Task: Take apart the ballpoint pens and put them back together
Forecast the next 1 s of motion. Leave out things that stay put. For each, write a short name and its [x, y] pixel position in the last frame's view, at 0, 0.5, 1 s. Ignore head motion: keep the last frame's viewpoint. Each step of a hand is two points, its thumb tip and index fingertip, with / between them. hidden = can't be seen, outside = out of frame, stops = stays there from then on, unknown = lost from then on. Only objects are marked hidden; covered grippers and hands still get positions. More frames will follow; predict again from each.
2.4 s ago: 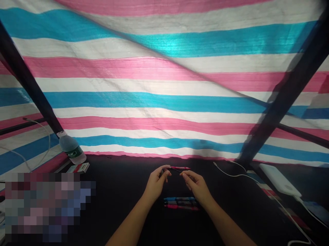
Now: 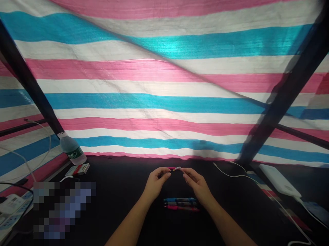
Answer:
gray pen tip section: [178, 169] [176, 177] [176, 180]
left hand: [170, 174]/[171, 172] [170, 176]/[172, 175] [174, 181]/[177, 179]
right hand: [184, 175]/[180, 170] [182, 179]/[178, 177] [179, 178]/[179, 182]

